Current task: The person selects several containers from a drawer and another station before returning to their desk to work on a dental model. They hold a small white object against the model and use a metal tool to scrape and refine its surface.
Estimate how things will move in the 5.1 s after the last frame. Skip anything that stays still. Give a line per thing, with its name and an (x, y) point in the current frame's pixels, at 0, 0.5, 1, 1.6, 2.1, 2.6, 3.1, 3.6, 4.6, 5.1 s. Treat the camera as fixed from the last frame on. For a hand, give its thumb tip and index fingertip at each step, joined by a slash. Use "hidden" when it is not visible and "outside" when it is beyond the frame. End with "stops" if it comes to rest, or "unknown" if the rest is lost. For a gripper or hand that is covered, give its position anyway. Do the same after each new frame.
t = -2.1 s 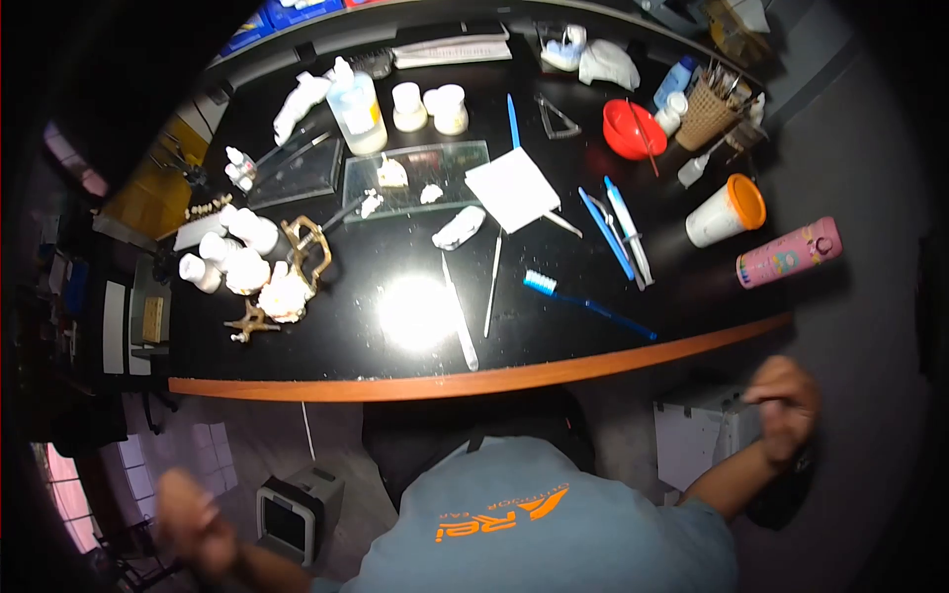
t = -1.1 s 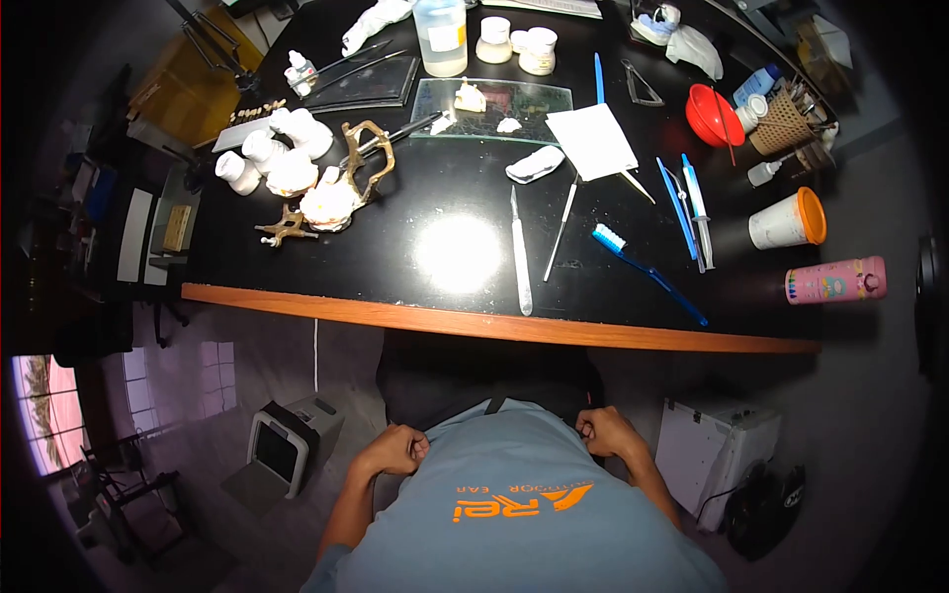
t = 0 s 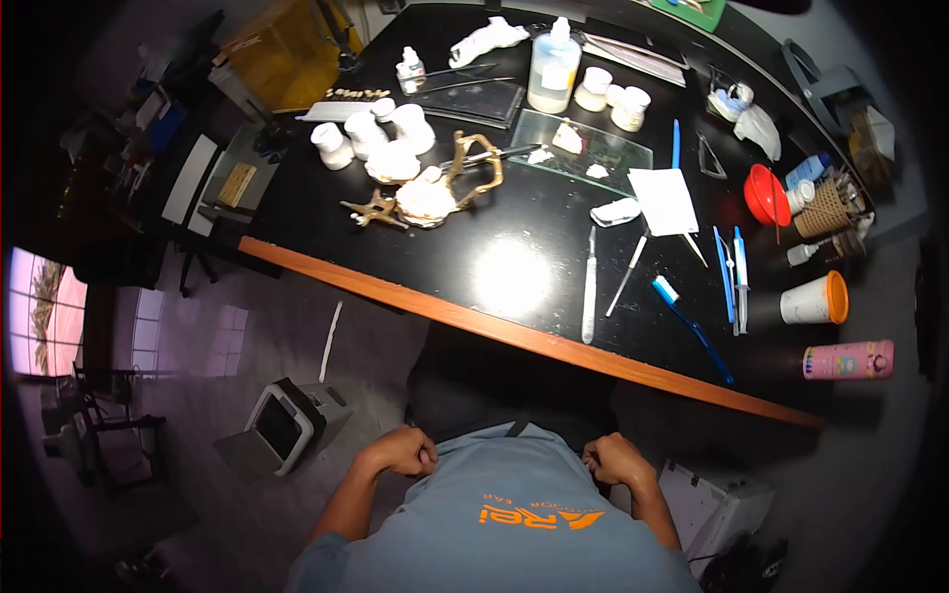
small white dental crown: hidden hidden hidden (618, 198) (653, 204) (648, 211) (644, 218) (639, 229) (645, 232) hidden
left hand: (428, 466)/(431, 458) (407, 205)/(404, 196) (427, 201)/(416, 199) (626, 200)/(615, 204) (658, 208)/(652, 214) (615, 228)/(625, 195) (626, 229)/(633, 207) (623, 235)/(633, 214) (627, 238)/(640, 216) (640, 234)/(640, 216)
right hand: (594, 462)/(587, 459) (646, 380)/(641, 358) (694, 212)/(692, 206) (664, 234)/(670, 211) (658, 221)/(665, 208) (663, 216)/(665, 208) (654, 226)/(653, 213) (646, 239)/(648, 224) (652, 242)/(651, 228) (657, 237)/(659, 220)

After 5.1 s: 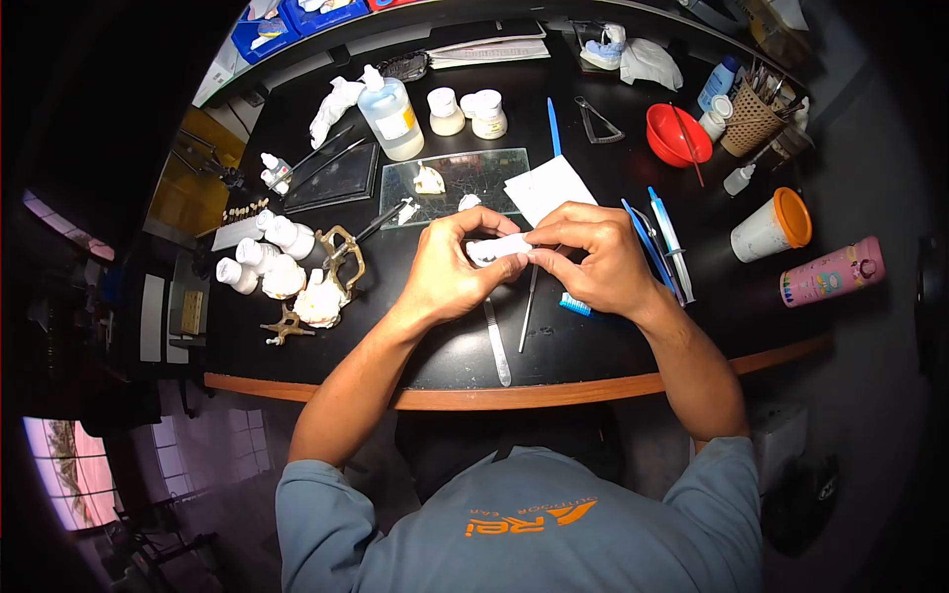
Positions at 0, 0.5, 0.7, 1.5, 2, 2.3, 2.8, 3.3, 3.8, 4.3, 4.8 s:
right hand: (535, 257)/(530, 240) (531, 257)/(523, 238) (529, 260)/(521, 246) (530, 261)/(522, 244) (529, 257)/(523, 245) (529, 257)/(526, 247) (537, 257)/(524, 244) (532, 259)/(512, 208) (526, 269)/(511, 229) (527, 265)/(524, 236) (530, 263)/(521, 233)

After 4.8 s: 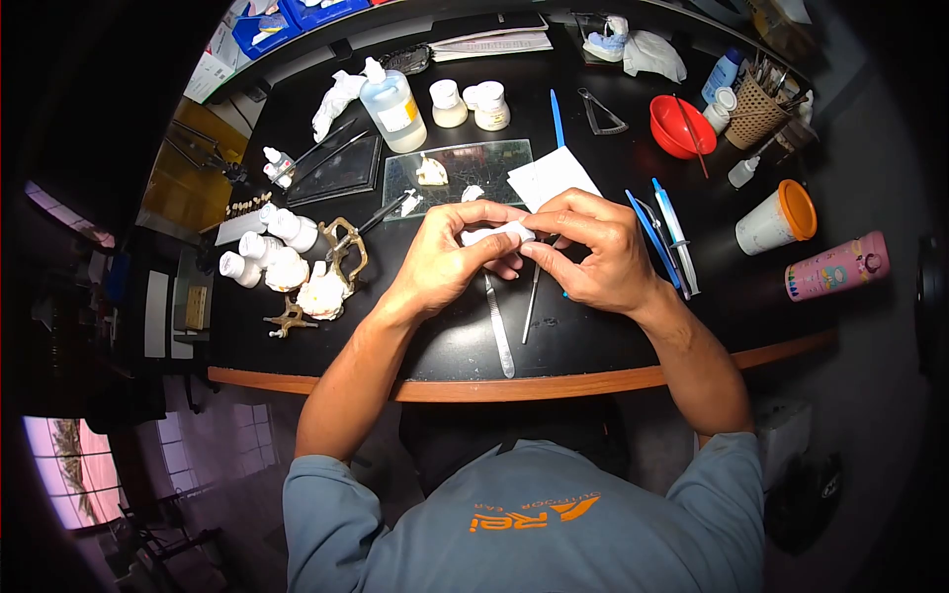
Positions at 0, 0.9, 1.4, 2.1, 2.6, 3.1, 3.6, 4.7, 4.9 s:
right hand: (533, 253)/(524, 223) (538, 246)/(534, 237) (539, 246)/(533, 242) (536, 244)/(521, 192) (538, 244)/(518, 187) (537, 244)/(520, 189) (534, 243)/(521, 195) (528, 259)/(511, 209) (528, 261)/(514, 215)

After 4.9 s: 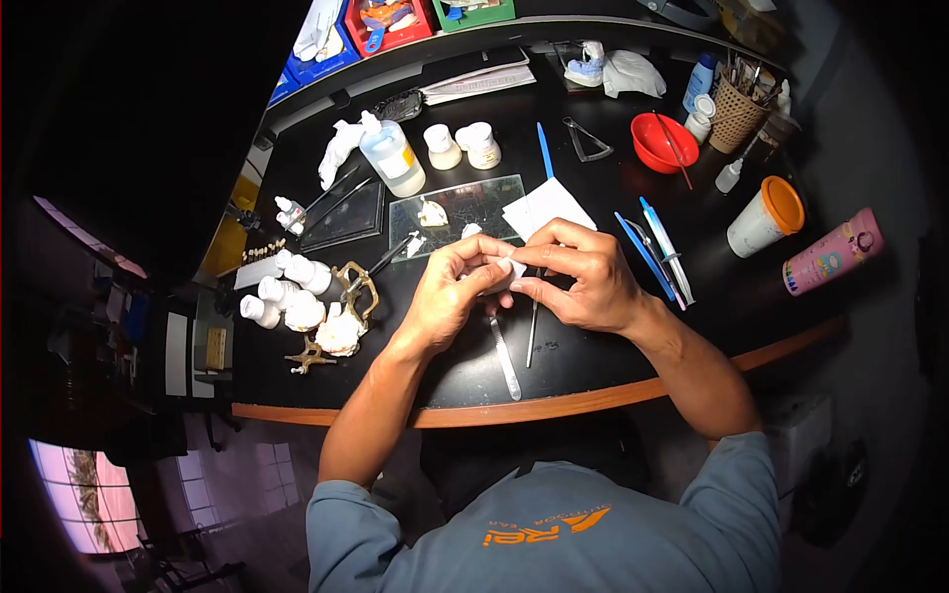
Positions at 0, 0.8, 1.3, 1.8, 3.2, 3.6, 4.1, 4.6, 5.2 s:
left hand: (510, 262)/(517, 260) (508, 274)/(515, 265) (507, 267)/(511, 261) (493, 273)/(503, 256) (509, 284)/(497, 252) (508, 277)/(495, 239) (502, 275)/(499, 242) (497, 274)/(498, 241) (511, 278)/(496, 247)

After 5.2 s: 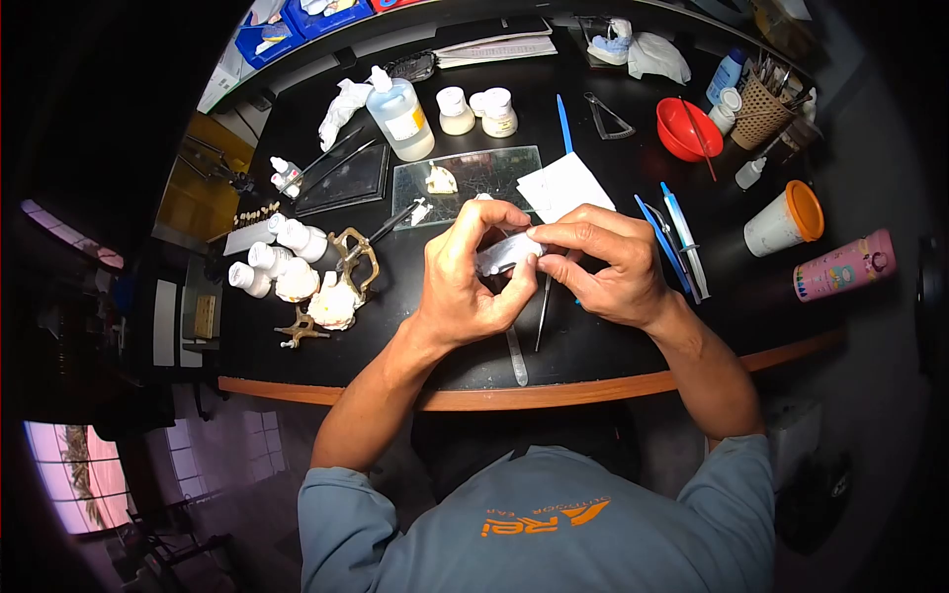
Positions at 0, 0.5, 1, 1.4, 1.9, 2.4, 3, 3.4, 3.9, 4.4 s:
white dental model: (507, 255) (509, 257) (519, 259) (515, 268) (517, 278) (522, 281) (531, 233) (529, 238) (528, 239) (534, 245)
left hand: (530, 256)/(518, 221) (520, 263)/(516, 221) (516, 249)/(531, 227) (518, 255)/(529, 231) (515, 258)/(509, 242) (520, 258)/(515, 245) (513, 239)/(513, 205) (513, 243)/(516, 210) (511, 243)/(518, 210) (507, 231)/(517, 203)
right hand: (541, 264)/(534, 234) (539, 269)/(534, 241) (536, 271)/(537, 241) (536, 267)/(534, 241) (540, 262)/(529, 240) (543, 257)/(532, 236) (533, 262)/(547, 235) (534, 267)/(553, 248) (531, 269)/(546, 245) (523, 301)/(546, 242)

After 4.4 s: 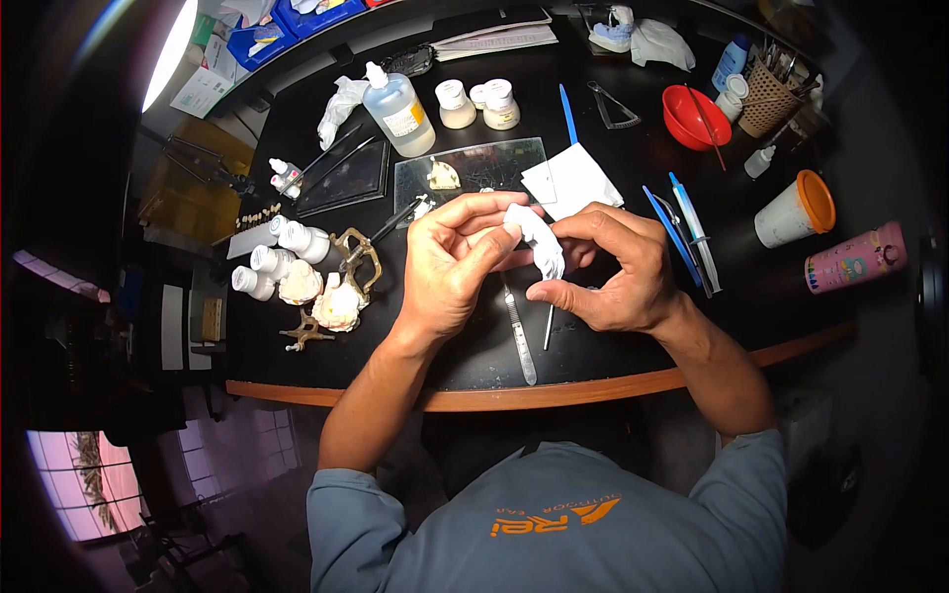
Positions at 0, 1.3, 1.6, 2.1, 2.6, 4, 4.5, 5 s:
white dental model: (540, 242) (503, 290) (506, 294) (504, 293) (504, 293) (501, 292) (454, 252) (477, 269)
left hand: (511, 228)/(521, 198) (501, 271)/(549, 261) (506, 269)/(548, 262) (510, 267)/(517, 265) (503, 271)/(516, 262) (502, 270)/(514, 256) (444, 223)/(456, 210) (469, 241)/(487, 229)
right hand: (529, 301)/(551, 239) (516, 308)/(535, 303) (516, 312)/(535, 310) (516, 304)/(532, 302) (516, 306)/(530, 305) (513, 310)/(529, 308) (535, 308)/(509, 300) (538, 320)/(533, 304)

